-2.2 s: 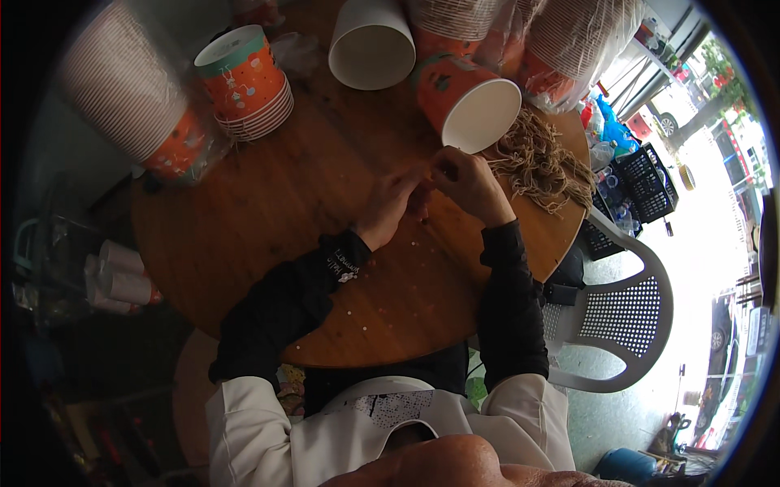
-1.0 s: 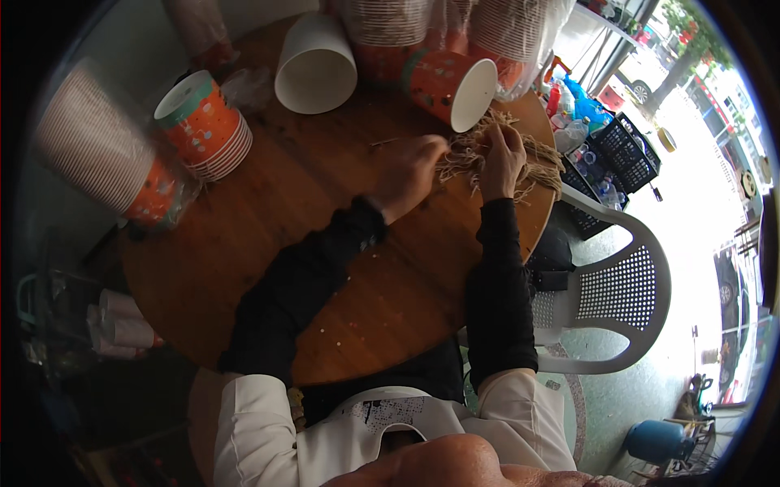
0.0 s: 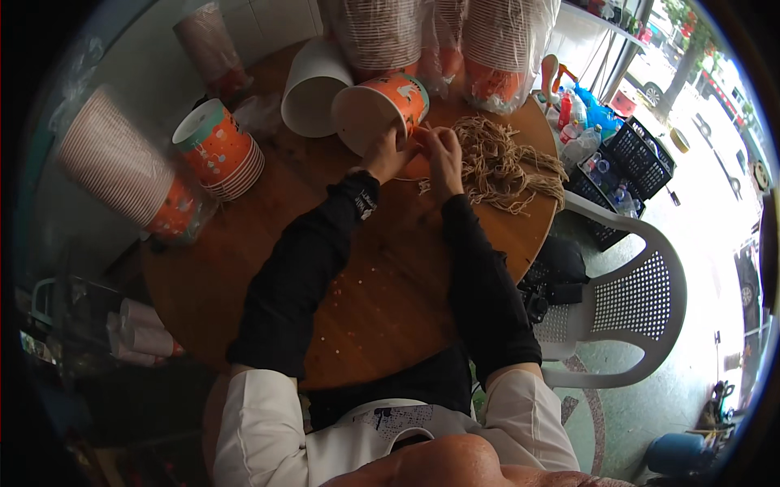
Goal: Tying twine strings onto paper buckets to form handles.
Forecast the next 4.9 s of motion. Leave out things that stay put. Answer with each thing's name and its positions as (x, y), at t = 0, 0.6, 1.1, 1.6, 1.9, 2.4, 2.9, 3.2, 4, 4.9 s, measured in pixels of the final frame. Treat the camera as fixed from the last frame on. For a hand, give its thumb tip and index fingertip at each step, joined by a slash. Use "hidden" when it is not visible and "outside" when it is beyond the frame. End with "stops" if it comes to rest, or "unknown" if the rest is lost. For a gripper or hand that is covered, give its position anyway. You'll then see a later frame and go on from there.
orange printed paper bucket: (379, 112) (284, 191) (282, 196) (283, 195) (283, 195) (285, 201) (292, 201) (298, 196) (305, 190) (302, 197)
single twine string: (423, 170) (386, 207) (382, 216) (382, 216) (379, 216) (393, 211) (373, 214) (378, 211) (400, 197) (435, 214)
left hand: (414, 141)/(408, 124) (320, 235)/(317, 230) (319, 250)/(315, 245) (322, 250)/(317, 243) (323, 251)/(319, 244) (333, 235)/(330, 223) (334, 220)/(333, 210) (341, 218)/(339, 208) (315, 209)/(316, 212) (322, 214)/(328, 214)
right hand: (434, 127)/(430, 129) (335, 223)/(338, 226) (334, 232)/(338, 235) (335, 231)/(337, 232) (329, 231)/(332, 228) (339, 217)/(343, 213) (351, 217)/(351, 211) (354, 214)/(355, 206) (470, 179)/(474, 175) (442, 209)/(440, 203)

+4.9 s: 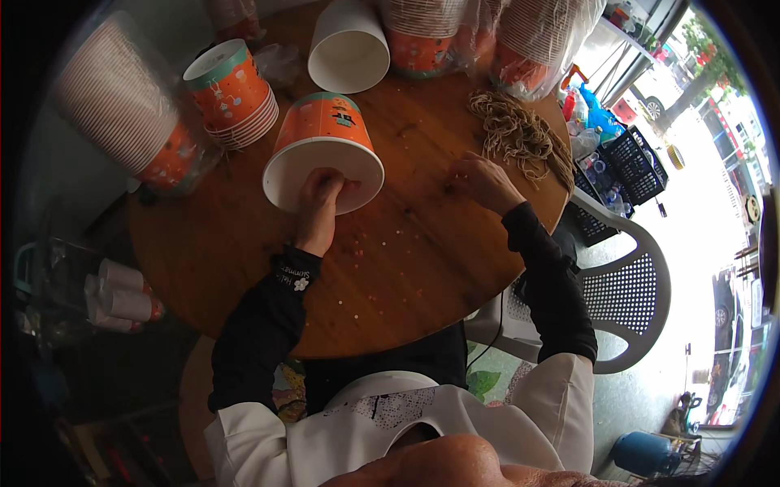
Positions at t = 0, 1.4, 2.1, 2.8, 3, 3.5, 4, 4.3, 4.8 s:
orange printed paper bucket: (323, 151) (379, 152) (355, 153) (361, 157) (364, 155) (324, 146) (308, 160) (301, 159) (326, 142)
single twine string: (451, 184) (461, 188) (436, 193) (440, 193) (445, 192) (428, 160) (400, 178) (408, 184) (374, 164)
left hand: (340, 172)/(345, 172) (403, 214)/(397, 189) (380, 214)/(374, 192) (393, 218)/(390, 199) (388, 209)/(389, 199) (347, 198)/(346, 188) (339, 209)/(337, 204) (345, 207)/(345, 202) (332, 134)/(338, 134)
right hand: (458, 180)/(456, 174) (449, 200)/(446, 200) (398, 206)/(395, 203) (397, 205)/(399, 200) (401, 206)/(401, 200) (503, 130)/(504, 128) (434, 164)/(425, 153) (358, 204)/(354, 202) (367, 175)/(367, 165)

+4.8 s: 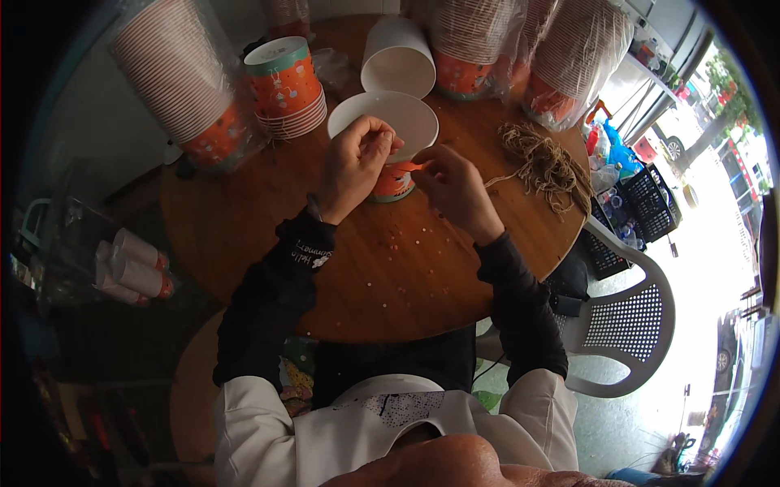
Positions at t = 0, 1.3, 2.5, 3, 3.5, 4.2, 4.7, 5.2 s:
orange printed paper bucket: (385, 140) (402, 128) stops
single twine string: (423, 167) (420, 149) (429, 152) (431, 149) (423, 160) (431, 164) (432, 156) (435, 172)
left hand: (391, 134)/(395, 136) (417, 140)/(415, 140) (415, 144)/(415, 138) (402, 130)/(401, 137) (411, 137)/(417, 139) (426, 156)/(427, 158) (424, 149)/(425, 150) (417, 142)/(432, 141)
right hand: (415, 176)/(415, 168) (438, 149)/(434, 138) (445, 140)/(446, 138) (449, 142)/(454, 136) (432, 157)/(434, 149) (430, 151)/(434, 144) (438, 146)/(440, 140) (433, 154)/(437, 146)

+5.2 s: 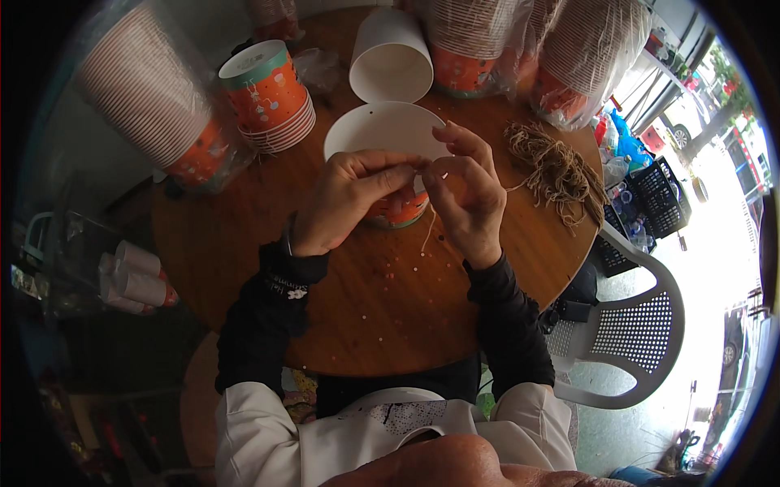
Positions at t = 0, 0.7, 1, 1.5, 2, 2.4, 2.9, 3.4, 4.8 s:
single twine string: (430, 201) (419, 194) (419, 190) (417, 184) (418, 184) (420, 191) (417, 195) (425, 190) (471, 167)
left hand: (408, 167)/(426, 163) (410, 161)/(420, 164) (405, 160)/(411, 162) (409, 165)/(413, 165) (405, 166)/(410, 155) (410, 166)/(416, 170) (399, 156)/(414, 163) (412, 174)/(414, 172) (412, 191)/(407, 193)
right hand: (427, 179)/(432, 171) (419, 178)/(424, 164) (421, 174)/(427, 161) (425, 176)/(431, 167) (428, 174)/(433, 165) (428, 172)/(429, 161) (421, 179)/(433, 156) (438, 166)/(443, 158) (549, 137)/(550, 126)

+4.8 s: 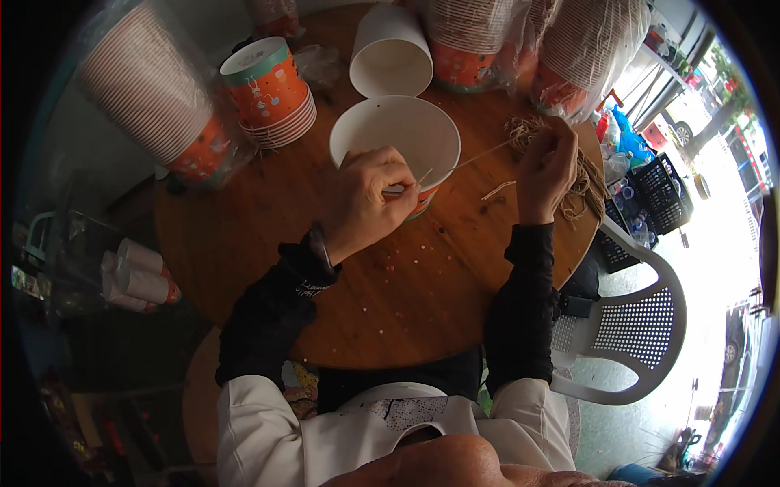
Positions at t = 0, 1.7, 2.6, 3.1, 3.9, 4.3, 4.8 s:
orange printed paper bucket: (396, 147) (395, 143) (395, 143) (395, 143) (397, 137) (399, 138) (375, 137)
single twine string: (470, 159) (445, 209) (423, 181) (437, 159) (440, 164) (461, 119) (409, 126)
left hand: (412, 183)/(406, 185) (439, 212)/(439, 197) (418, 136)/(409, 136) (430, 142)/(418, 151) (434, 159)/(436, 152) (450, 181)/(450, 160) (394, 167)/(408, 144)
right hand: (548, 130)/(549, 118) (524, 142)/(503, 187) (456, 153)/(453, 151) (448, 155)/(446, 152) (456, 157)/(453, 159) (546, 126)/(541, 120) (443, 151)/(435, 153)

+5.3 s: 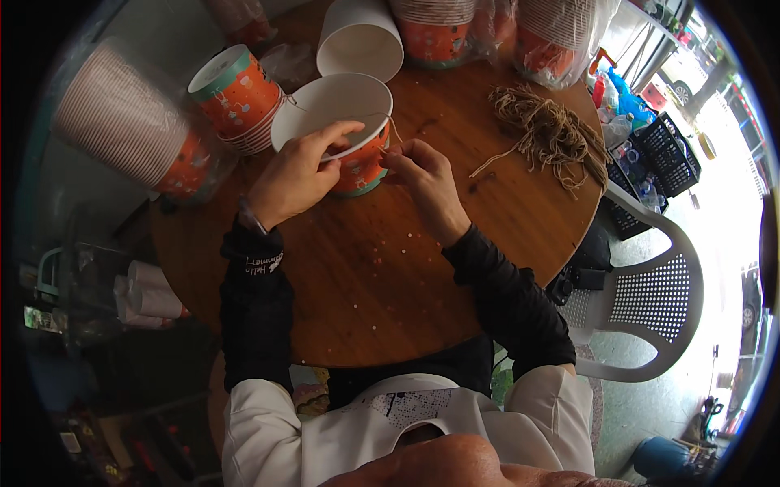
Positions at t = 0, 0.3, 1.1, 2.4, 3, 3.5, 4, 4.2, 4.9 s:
orange printed paper bucket: (336, 130) (336, 130) (338, 134) (343, 133) (361, 142) stops
single twine string: (380, 116) (383, 119) (383, 126) (382, 122) (383, 145) (387, 148) (393, 138) (392, 125) (403, 142)
left hand: (342, 160)/(362, 124) (360, 150)/(368, 127) (360, 155)/(372, 133) (363, 160)/(366, 147) (375, 155)/(371, 157) (382, 142)/(380, 137) (378, 147)/(377, 144) (386, 152)/(382, 152) (390, 165)/(389, 159)
right hand: (391, 155)/(387, 157) (392, 151)/(389, 154) (387, 154)/(385, 159) (400, 151)/(401, 136) (398, 155)/(404, 133) (393, 160)/(395, 152) (415, 146)/(422, 131) (415, 144)/(421, 131) (433, 132)/(437, 121)

